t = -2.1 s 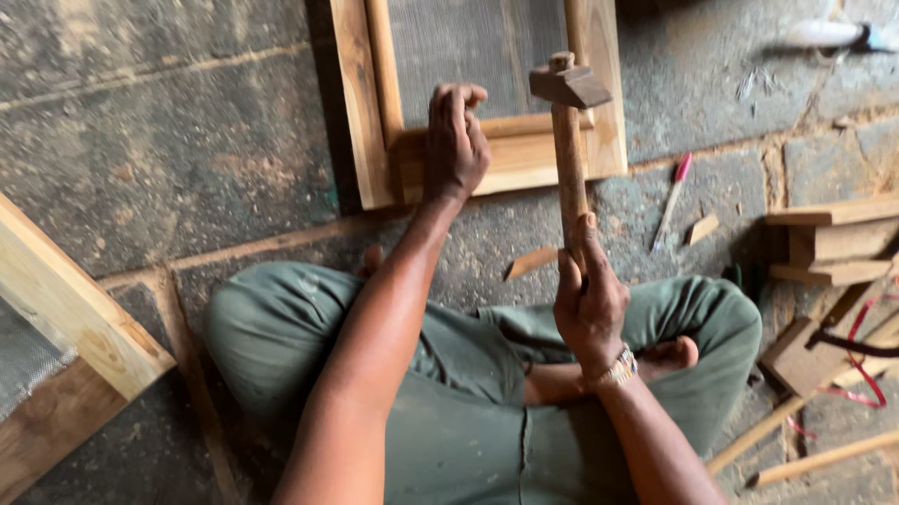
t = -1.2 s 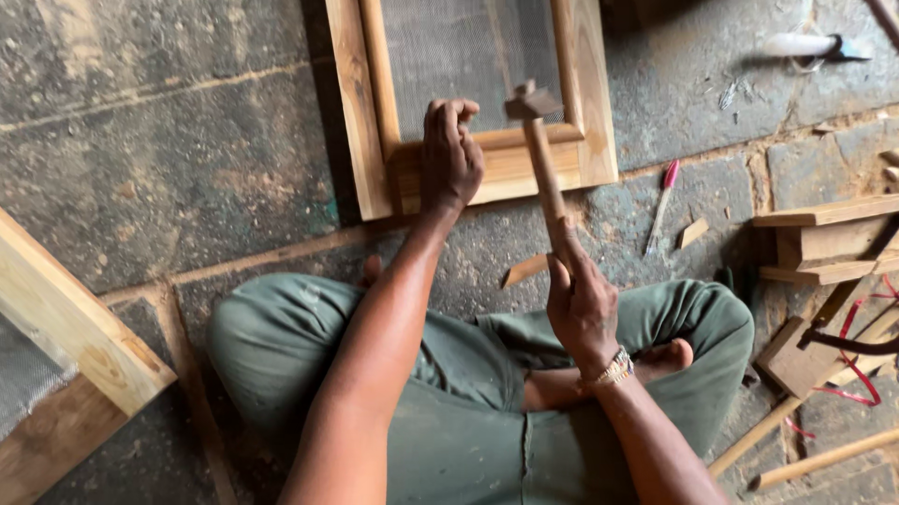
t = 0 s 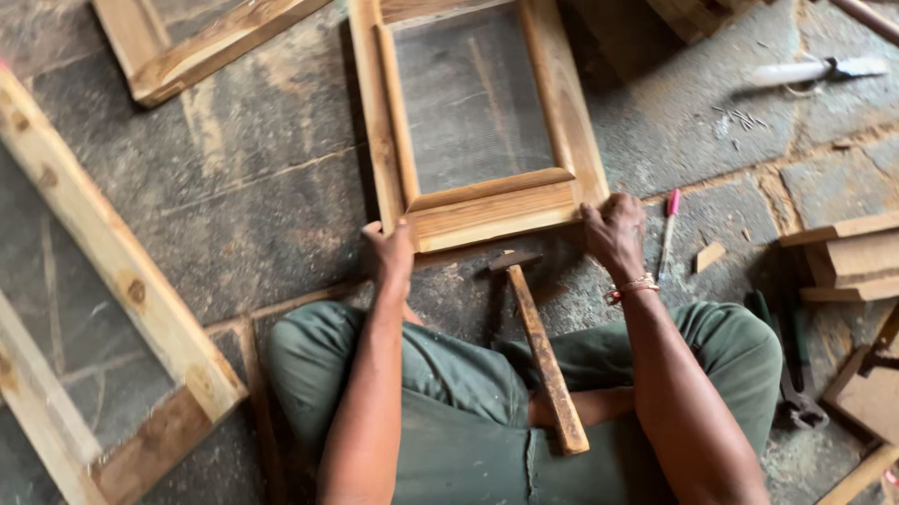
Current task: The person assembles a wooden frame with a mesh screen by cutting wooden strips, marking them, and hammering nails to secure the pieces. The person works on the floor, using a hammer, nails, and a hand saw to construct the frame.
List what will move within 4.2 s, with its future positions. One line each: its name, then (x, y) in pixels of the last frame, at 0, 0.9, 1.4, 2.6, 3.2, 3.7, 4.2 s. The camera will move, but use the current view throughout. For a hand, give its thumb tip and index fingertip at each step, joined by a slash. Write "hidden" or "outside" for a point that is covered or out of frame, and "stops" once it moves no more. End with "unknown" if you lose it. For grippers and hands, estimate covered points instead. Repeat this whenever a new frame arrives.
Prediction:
small wooden frame with mesh screen: (475, 105) (401, 131) (394, 237) (426, 142) (461, 100) (445, 119) (445, 119)
left hand: (402, 221)/(378, 226) (421, 249)/(425, 238) (286, 426)/(301, 397) (387, 257)/(364, 239) (370, 192)/(360, 181) (275, 189)/(308, 169) (379, 174)/(335, 144)
right hand: (582, 207)/(604, 215) (483, 260)/(473, 277) (601, 181)/(584, 198) (577, 200)/(569, 211) (543, 206)/(544, 212) (630, 170)/(608, 173) (549, 207)/(566, 165)

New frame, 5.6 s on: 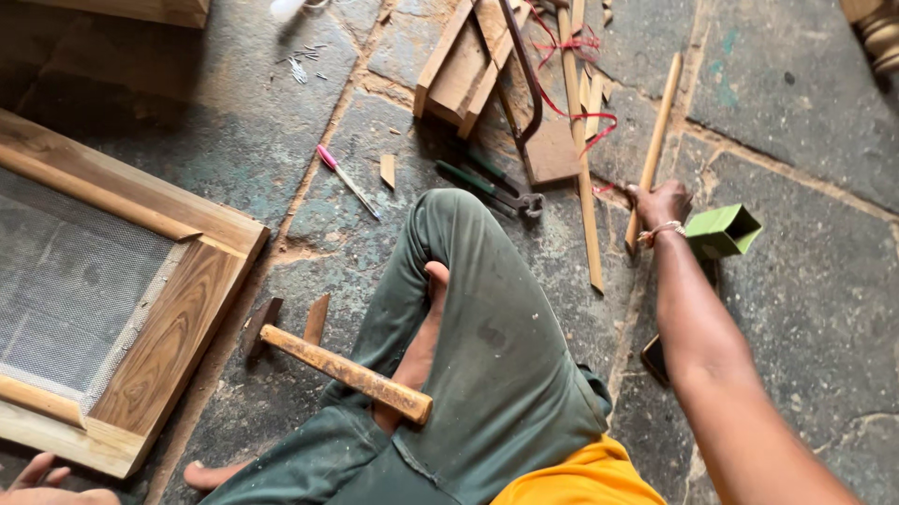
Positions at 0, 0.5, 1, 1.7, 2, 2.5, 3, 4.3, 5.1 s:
wooden beading strip: (655, 151) (701, 93) (299, 183) (205, 233) (205, 235) (205, 229) (199, 229) stops
left hand: (15, 446)/outside (1, 470)/outside (143, 375)/(139, 354) (111, 390)/(103, 405) (113, 387)/(107, 400) (113, 396)/(97, 404) (115, 397)/(91, 397) (104, 406)/(87, 412) (106, 407)/(92, 404)
right hand: (626, 183)/(648, 190) (647, 136)/(648, 136) (226, 259)/(221, 236) (249, 166)/(256, 174) (247, 176)/(256, 184) (240, 182)/(246, 185) (238, 182)/(248, 186) (228, 179)/(239, 191) (238, 171)/(248, 178)

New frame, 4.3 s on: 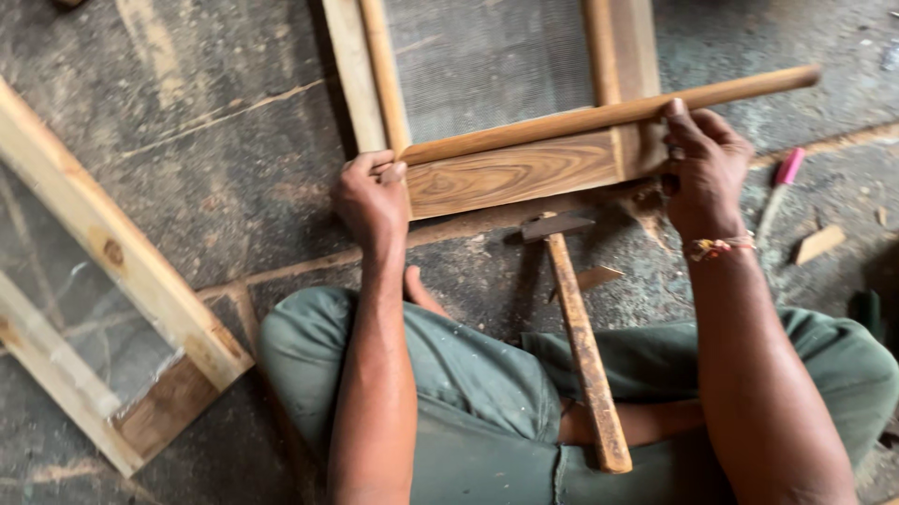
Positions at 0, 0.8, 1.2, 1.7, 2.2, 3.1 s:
left hand: (398, 165)/(387, 157) (397, 165)/(395, 155) (405, 169)/(397, 143) (411, 164)/(404, 148) (440, 163)/(439, 146) (478, 174)/(464, 141)
right hand: (679, 104)/(669, 121) (688, 100)/(683, 114) (682, 101)/(678, 112) (681, 100)/(676, 114) (681, 96)/(676, 113) (697, 107)/(702, 118)

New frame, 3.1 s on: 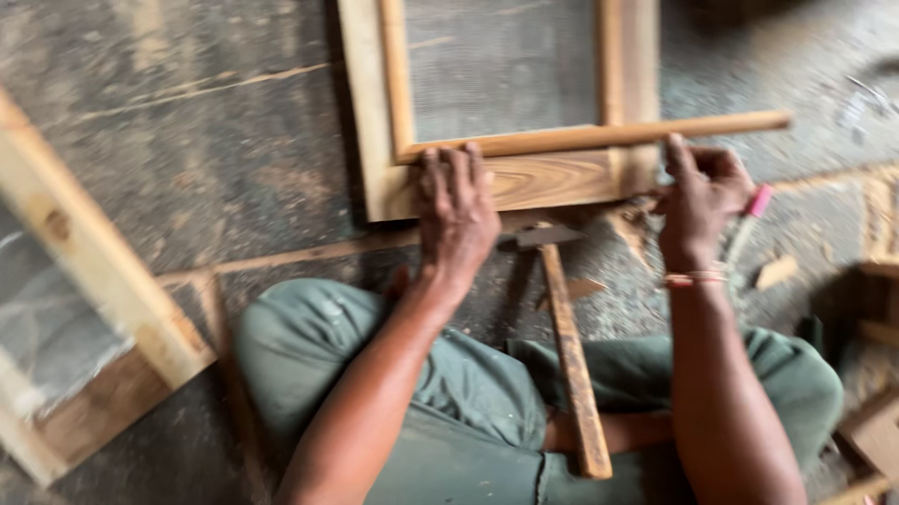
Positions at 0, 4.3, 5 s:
wooden beading strip: (593, 137) hidden (615, 235)

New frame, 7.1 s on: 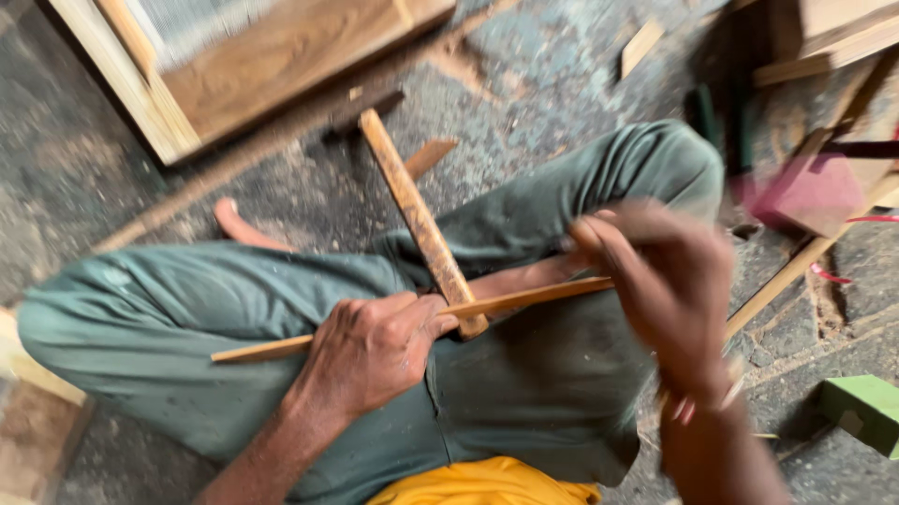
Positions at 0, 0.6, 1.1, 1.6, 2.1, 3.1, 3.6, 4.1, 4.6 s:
wooden beading strip: (457, 311) (473, 230) (695, 30) outside outside outside outside outside outside
pen with pink cap: (744, 196) (483, 48) stops
hacksaw: (864, 129) outside outside outside outside outside outside stops
left hand: (446, 322)/(430, 319) (440, 262)/(451, 208) (659, 59)/(687, 22) outside outside outside outside outside outside
right hand: (569, 230)/(573, 230) outside outside outside outside outside outside outside outside

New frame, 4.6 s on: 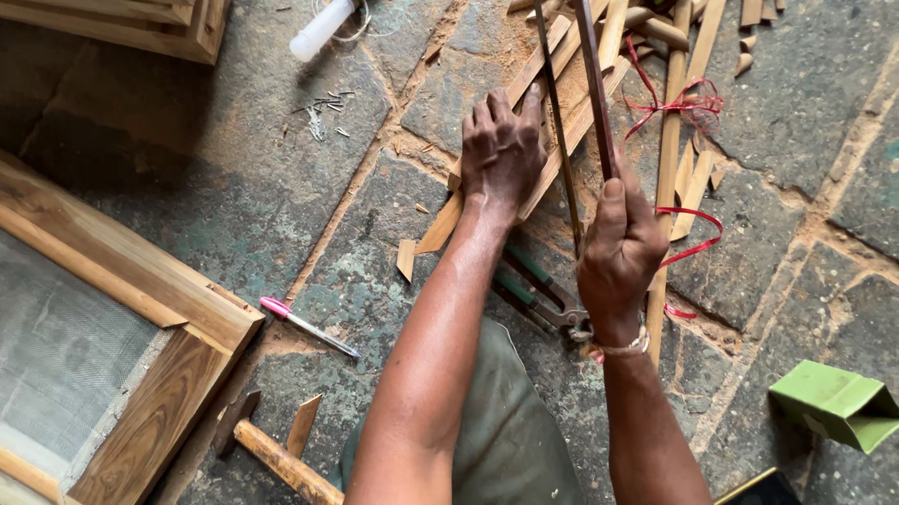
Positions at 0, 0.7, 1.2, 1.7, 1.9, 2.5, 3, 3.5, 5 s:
wooden beading strip: (531, 101) (526, 104) (529, 108) (528, 108) (530, 107) (529, 107) (524, 109) (525, 114) (182, 419)
hacksaw: (580, 101) (577, 104) (583, 92) (579, 78) (587, 115) (584, 121) (586, 114) (587, 91) (558, 254)
left hand: (520, 117)/(524, 90) (514, 118)/(522, 91) (531, 120)/(524, 92) (532, 119)/(527, 87) (525, 119)/(527, 87) (525, 115)/(525, 81) (536, 118)/(532, 86) (533, 119)/(530, 81) (192, 444)/(159, 409)
right hand: (614, 192)/(615, 159) (607, 197)/(610, 164) (617, 165)/(616, 137) (608, 141)/(609, 108) (621, 212)/(614, 187) (622, 212)/(619, 191) (607, 197)/(616, 165) (611, 150)/(599, 130) (212, 376)/(224, 366)

